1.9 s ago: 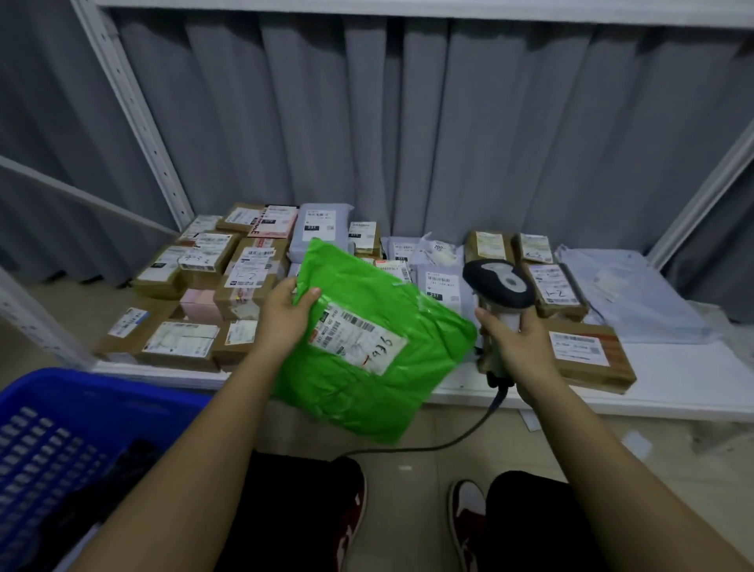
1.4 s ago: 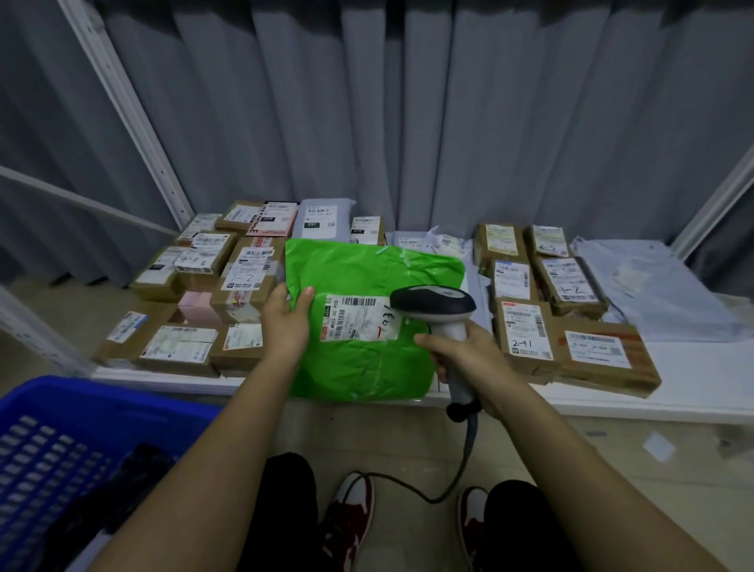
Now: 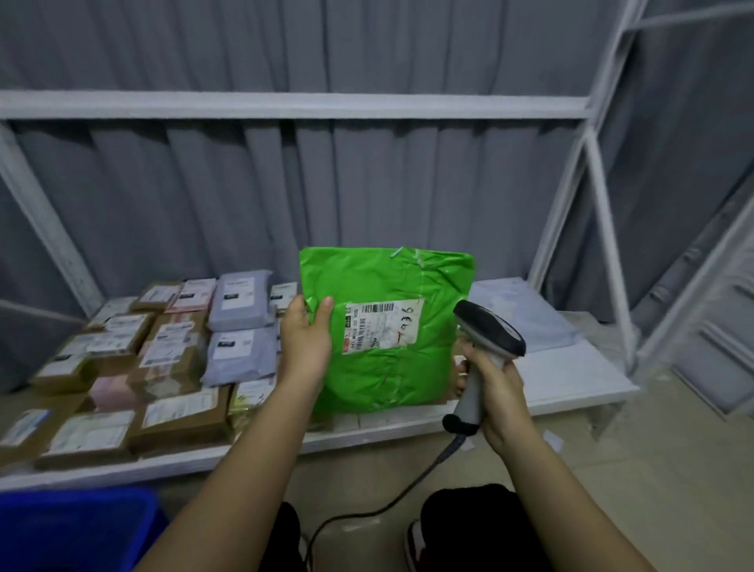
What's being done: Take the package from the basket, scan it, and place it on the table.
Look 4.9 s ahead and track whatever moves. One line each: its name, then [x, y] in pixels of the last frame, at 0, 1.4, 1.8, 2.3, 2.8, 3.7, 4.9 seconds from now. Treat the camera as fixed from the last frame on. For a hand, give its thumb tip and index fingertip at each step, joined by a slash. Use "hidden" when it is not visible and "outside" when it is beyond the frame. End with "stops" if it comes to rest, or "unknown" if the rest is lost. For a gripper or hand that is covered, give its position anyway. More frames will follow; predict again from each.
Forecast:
handheld barcode scanner: [484, 348] [514, 318] [218, 348] outside outside outside [470, 123]
bright green mailer bag: [384, 328] [559, 349] stops
large lime green mailer bag: hidden hidden outside outside outside outside [158, 295]
left hand: [327, 298]/[328, 294] [461, 310]/[460, 294] [116, 439]/[121, 408] outside outside outside [201, 77]/[198, 81]
right hand: [461, 350]/[464, 346] [503, 320]/[501, 318] [195, 365]/[212, 345] outside outside outside [404, 156]/[451, 134]

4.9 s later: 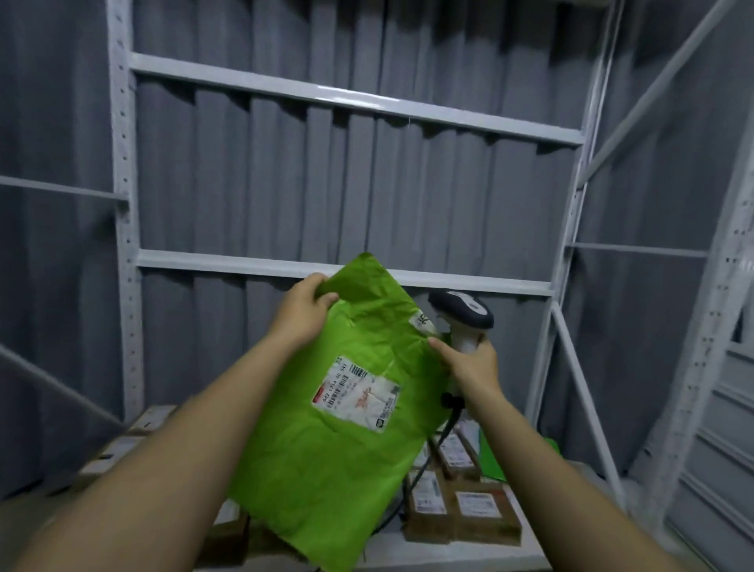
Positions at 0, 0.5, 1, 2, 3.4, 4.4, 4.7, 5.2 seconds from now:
handheld barcode scanner: [463, 326] [427, 334] [429, 378] [377, 416] [432, 410] [441, 402] [435, 397] [440, 403]
large lime green mailer bag: [348, 401] [329, 415] [287, 418] [290, 382] [361, 426] [409, 468] [416, 467] [433, 466]
left hand: [335, 295]/[333, 296] [313, 354]/[300, 356] [300, 327]/[295, 330] [310, 295]/[299, 296] [364, 362]/[365, 356] [447, 427]/[431, 399] [445, 421]/[426, 397] [445, 416]/[436, 405]
right hand: [429, 339]/[453, 327] [396, 352]/[417, 347] [413, 387]/[419, 391] [357, 438]/[373, 406] [420, 414]/[435, 399] [436, 412]/[435, 408] [441, 426]/[433, 411] [473, 448]/[479, 438]

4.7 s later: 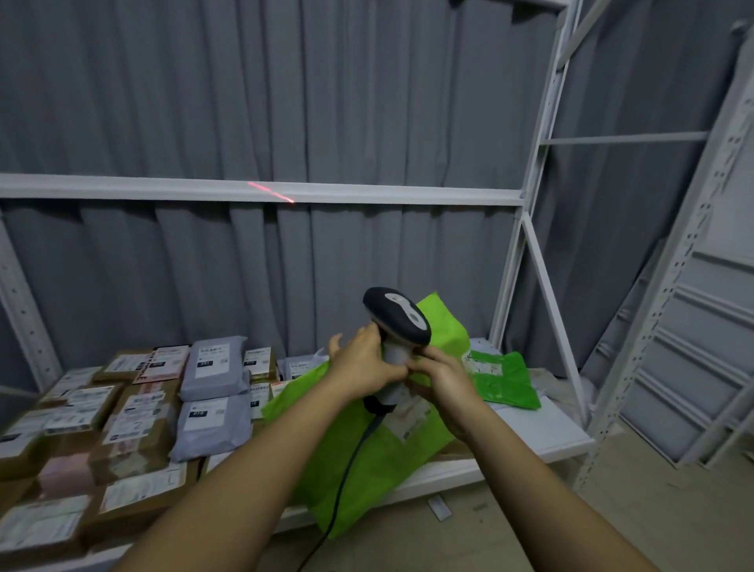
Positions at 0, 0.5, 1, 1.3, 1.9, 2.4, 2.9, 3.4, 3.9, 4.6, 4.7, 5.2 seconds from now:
handheld barcode scanner: [397, 331] [404, 336] [436, 323] [440, 323] [444, 319] [435, 329] [317, 368] outside outside outside outside outside
large lime green mailer bag: [375, 425] [399, 410] [503, 392] [523, 346] [497, 353] [489, 365] [475, 396] stops
left hand: [410, 360]/[385, 332] [410, 351]/[400, 338] [441, 342]/[438, 336] [443, 338]/[442, 331] [445, 331]/[447, 332] [437, 343]/[437, 341] [331, 380]/[323, 368] outside outside outside outside outside
right hand: [405, 365]/[395, 349] [443, 380]/[449, 368] [564, 369]/[566, 365] [565, 345]/[572, 346] [520, 346]/[524, 356] [484, 373]/[518, 374] [335, 403]/[326, 390] outside outside outside outside outside

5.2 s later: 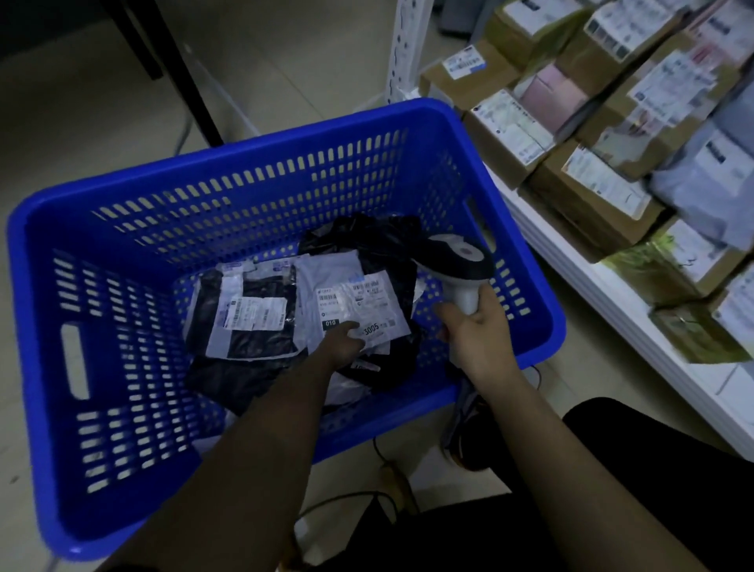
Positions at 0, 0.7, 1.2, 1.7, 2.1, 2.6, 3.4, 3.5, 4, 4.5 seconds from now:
handheld barcode scanner: [456, 271] [453, 273] [542, 281] [688, 305] [660, 309] [674, 325] outside outside outside outside
small white packet labeled 3005: [372, 309] [391, 282] [488, 297] [731, 488] [662, 375] [605, 348] hidden hidden outside outside
left hand: [361, 342]/[353, 324] [367, 316]/[366, 310] [397, 275]/[386, 252] [469, 286]/[477, 281] [444, 236]/[451, 235] [439, 241]/[443, 238] outside outside outside outside
right hand: [438, 302]/[444, 284] [439, 304]/[446, 293] [496, 295]/[510, 288] [612, 318]/[634, 316] [615, 331]/[626, 322] [601, 342]/[622, 361] outside outside outside outside

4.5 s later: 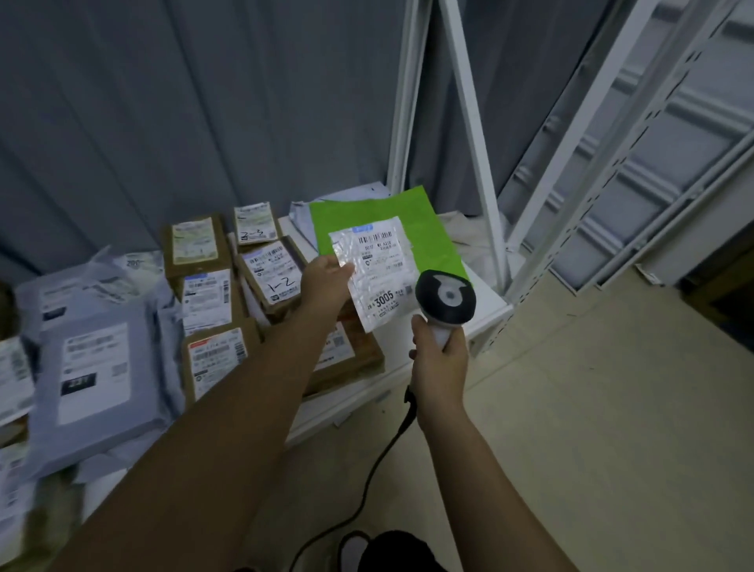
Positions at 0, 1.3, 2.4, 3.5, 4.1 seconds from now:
handheld barcode scanner: [443, 307] outside hidden hidden hidden
small white packet labeled 3005: [377, 271] [366, 248] stops
right hand: [417, 316]/[429, 308] outside unknown

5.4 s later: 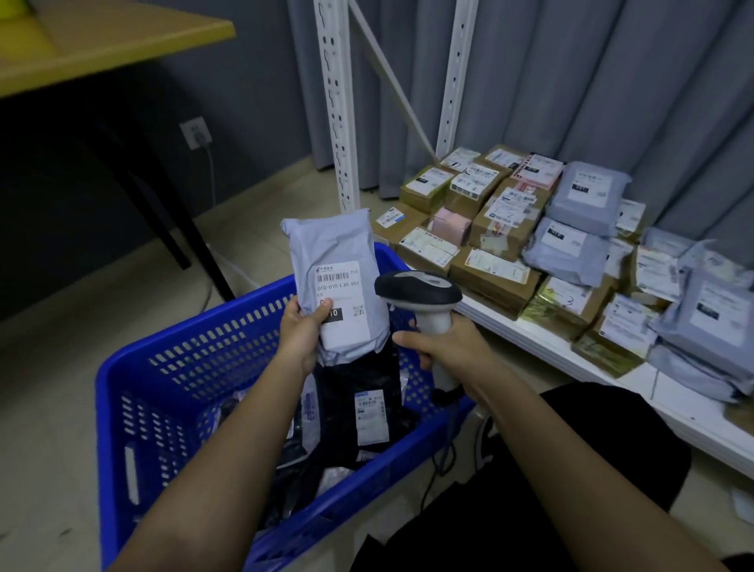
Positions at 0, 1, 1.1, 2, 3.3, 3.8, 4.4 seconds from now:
handheld barcode scanner: [424, 303] [708, 255] outside outside outside [381, 323] [339, 341]
small gray mailer bag: [337, 287] [547, 238] [661, 238] outside outside hidden hidden
left hand: [330, 303]/[320, 296] [517, 261]/[500, 247] [606, 262]/[588, 242] outside [730, 284]/[746, 273] [283, 409]/[288, 400] [283, 441]/[281, 444]
right hand: [395, 335]/[417, 335] [676, 261]/[684, 259] outside outside outside [377, 348]/[381, 321] [328, 353]/[339, 339]

